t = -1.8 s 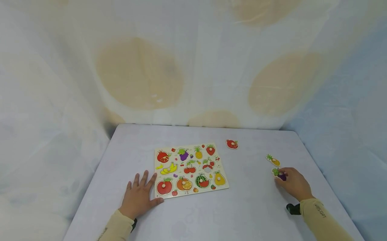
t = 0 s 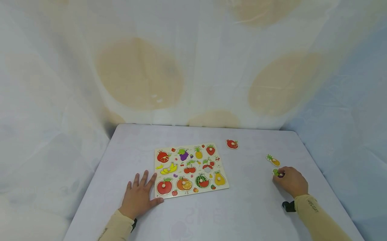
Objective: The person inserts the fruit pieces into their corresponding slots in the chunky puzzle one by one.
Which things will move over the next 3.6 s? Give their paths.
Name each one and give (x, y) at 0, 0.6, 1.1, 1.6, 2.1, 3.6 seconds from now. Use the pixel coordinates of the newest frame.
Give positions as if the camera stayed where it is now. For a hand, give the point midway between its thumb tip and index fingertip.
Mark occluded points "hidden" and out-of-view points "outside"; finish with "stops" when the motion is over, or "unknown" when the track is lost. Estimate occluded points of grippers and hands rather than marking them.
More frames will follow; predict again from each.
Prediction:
purple grape puzzle piece: (279, 174) (279, 174) (275, 172) (262, 164) (237, 156) (190, 152)
right hand: (278, 176) (279, 177) (275, 175) (261, 167) (236, 159) (191, 155)

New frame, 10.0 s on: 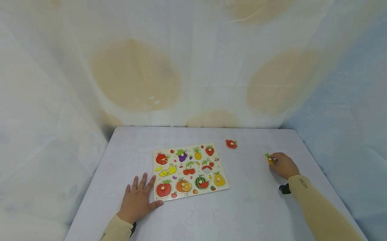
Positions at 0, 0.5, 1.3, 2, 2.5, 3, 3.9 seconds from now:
yellow pineapple puzzle piece: (270, 159) (270, 159) (270, 159) (268, 159) (267, 159) (248, 153) hidden

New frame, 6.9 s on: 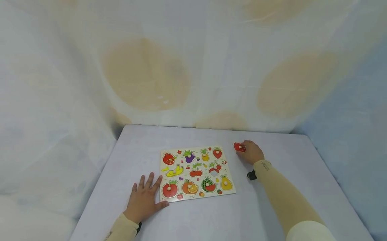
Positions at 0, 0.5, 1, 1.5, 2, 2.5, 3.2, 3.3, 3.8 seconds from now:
red pomegranate puzzle piece: (240, 147) (239, 147) (241, 148) (239, 148) (238, 149) (234, 148) (227, 148) (225, 148) hidden
right hand: (240, 149) (239, 150) (242, 151) (240, 152) (238, 152) (234, 151) (227, 151) (225, 151) unknown

